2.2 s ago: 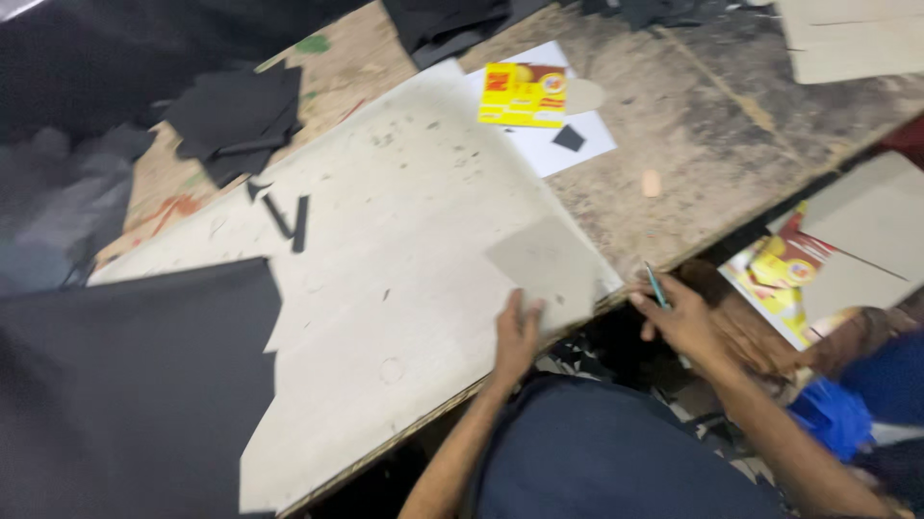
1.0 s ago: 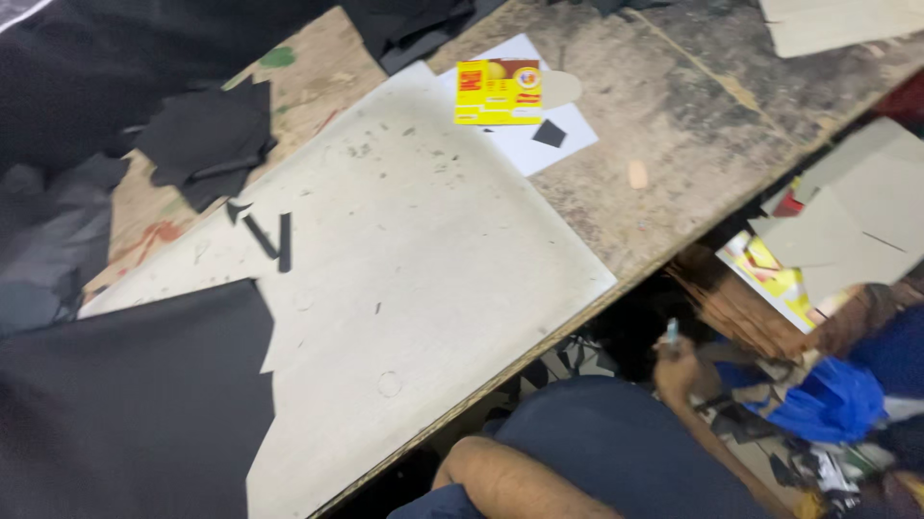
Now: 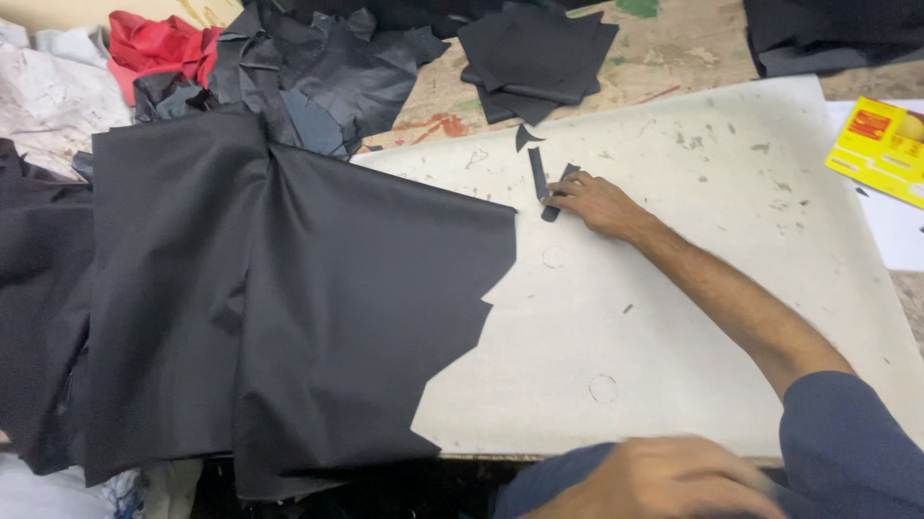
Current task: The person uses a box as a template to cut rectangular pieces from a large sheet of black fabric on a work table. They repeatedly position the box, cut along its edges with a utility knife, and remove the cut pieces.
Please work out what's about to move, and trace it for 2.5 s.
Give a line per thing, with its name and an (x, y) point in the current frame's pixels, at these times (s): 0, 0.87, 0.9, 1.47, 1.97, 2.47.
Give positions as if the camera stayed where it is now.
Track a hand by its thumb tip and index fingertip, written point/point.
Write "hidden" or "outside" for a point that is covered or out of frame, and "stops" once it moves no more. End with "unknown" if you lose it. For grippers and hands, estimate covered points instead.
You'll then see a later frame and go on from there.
large black fabric sheet: (282, 303) (282, 303) (282, 303) (282, 303) (282, 303) (302, 297)
black fabric strips: (550, 187) (530, 155) (531, 155) (535, 161) (525, 417) (515, 415)
left hand: (689, 496)/(680, 476) (384, 356)/(382, 354) (382, 355)/(380, 353) (410, 318)/(409, 317) (361, 362)/(364, 352) (355, 428)/(353, 408)
right hand: (580, 202)/(549, 205) (525, 162)/(519, 140) (525, 164)/(520, 142) (540, 157)/(536, 149) (496, 410)/(485, 400) (451, 242)/(449, 248)

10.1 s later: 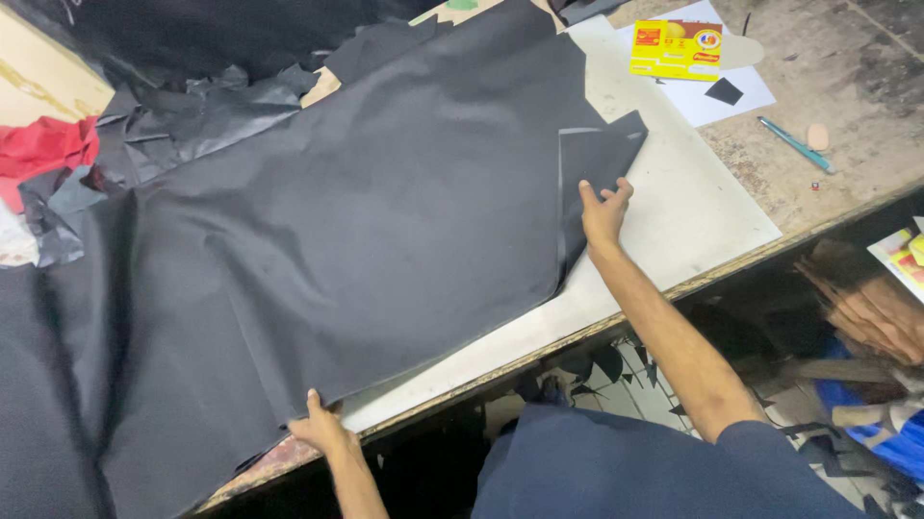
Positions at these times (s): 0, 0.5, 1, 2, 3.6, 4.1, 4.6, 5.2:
yellow printed box template: (676, 49) (676, 49) (676, 49) (676, 49) (676, 49) (651, 57) (645, 53) (636, 185)
large black fabric sheet: (318, 259) (343, 224) (398, 202) (443, 145) (412, 204) stops
teal utility knife: (795, 144) (795, 144) (795, 144) (795, 144) (770, 128) (779, 139) stops
left hand: (307, 390)/(300, 399) (236, 410)/(233, 422) (345, 323)/(319, 317) (271, 191)/(245, 165) outside unknown
right hand: (578, 187)/(615, 176) (633, 214)/(655, 165) (667, 228)/(667, 211) (443, 260)/(445, 224) (750, 138)/(751, 116) (674, 89)/(670, 27) (674, 68)/(667, 10) (626, 165)/(608, 153)

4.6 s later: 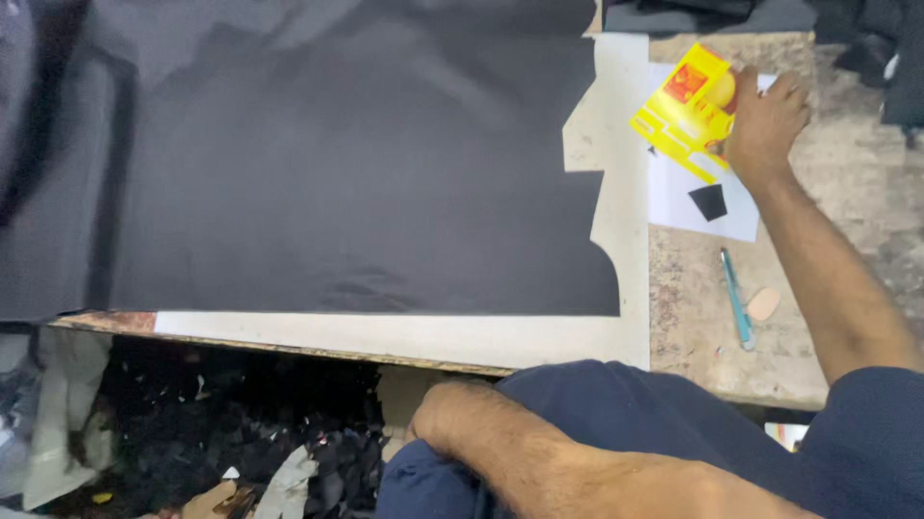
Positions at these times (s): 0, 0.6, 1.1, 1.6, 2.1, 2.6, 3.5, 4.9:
yellow printed box template: (689, 112) (547, 266) (537, 266) (538, 268) (539, 267) (538, 267) (532, 267) (539, 272)
teal utility knife: (736, 297) (736, 297) (736, 297) (722, 285) (707, 292) (596, 330) (595, 333) (547, 209)
right hand: (715, 145)/(744, 73) (577, 231)/(566, 208) (620, 256)/(622, 230) (708, 310)/(716, 290) (701, 304)/(706, 289) (584, 331)/(597, 292) (586, 338)/(586, 300) (502, 230)/(496, 220)

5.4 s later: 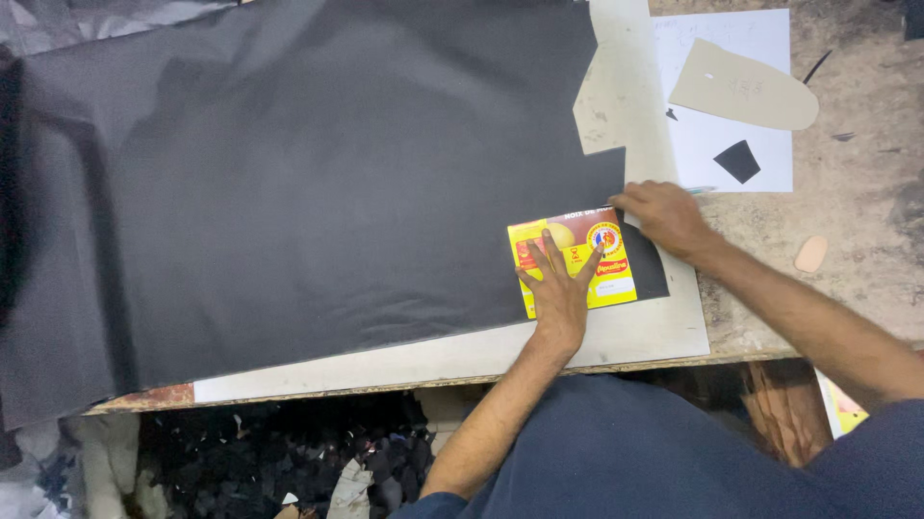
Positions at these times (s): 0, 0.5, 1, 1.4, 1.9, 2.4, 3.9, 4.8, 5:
yellow printed box template: (570, 264) (573, 259) (572, 260) (579, 254) (583, 258) (590, 260) (464, 280) (476, 281) (475, 279)
teal utility knife: (676, 193) (625, 212) (634, 239) (594, 248) (541, 259) (531, 243) (630, 264) (552, 331) (550, 327)
black fabric rectangle: hidden hidden hidden hidden hidden hidden (573, 255) (630, 266) (630, 266)
left hand: (568, 291)/(596, 243) (577, 270)/(606, 219) (580, 270)/(612, 215) (578, 259)/(614, 215) (569, 227)/(571, 223) (587, 227)/(570, 224) (438, 304)/(421, 264) (452, 307)/(433, 267) (453, 307)/(432, 267)
right hand: (627, 215)/(613, 205) (628, 217)/(629, 205) (639, 271)/(636, 250) (672, 287)/(670, 277) (536, 267)/(540, 251) (530, 255)/(533, 248) (613, 273)/(633, 267) (537, 328)/(537, 307) (538, 326)/(536, 306)

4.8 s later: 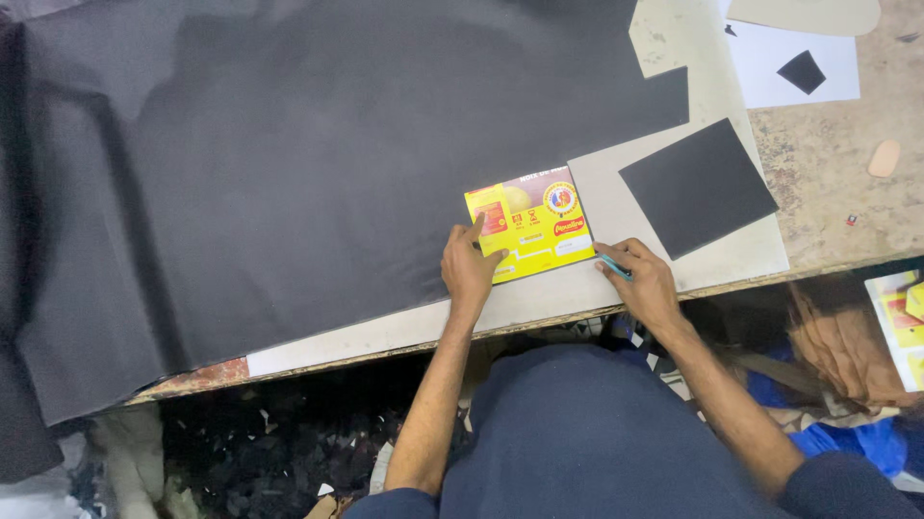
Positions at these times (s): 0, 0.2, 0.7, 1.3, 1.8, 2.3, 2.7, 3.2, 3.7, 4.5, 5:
yellow printed box template: (528, 225) (528, 223) (524, 219) (526, 217) (534, 221) (535, 227) (537, 223) (542, 219) (549, 221) (439, 134) (429, 140)
teal utility knife: (614, 267) (611, 265) (611, 266) (603, 193) (521, 162) (565, 155) (669, 152) (461, 209) (496, 321) (665, 240) (665, 240)
black fabric rectangle: hidden hidden hidden hidden hidden hidden hidden hidden hidden (545, 208) (678, 186)
left hand: (505, 255)/(482, 214) (506, 254)/(481, 214) (499, 247)/(478, 210) (515, 235)/(521, 195) (538, 250)/(538, 208) (536, 256)/(546, 204) (536, 243)/(543, 198) (493, 192)/(523, 182) (505, 189)/(531, 184) (419, 153)/(402, 144) (407, 160)/(394, 157)
right hand: (598, 266)/(595, 244) (599, 264)/(594, 244) (596, 263)/(588, 244) (608, 201)/(587, 181) (488, 186)/(479, 181) (531, 192)/(524, 178) (642, 162)/(626, 152) (479, 210)/(480, 196) (517, 320)/(516, 301) (555, 216)/(574, 210) (711, 180)/(748, 150)

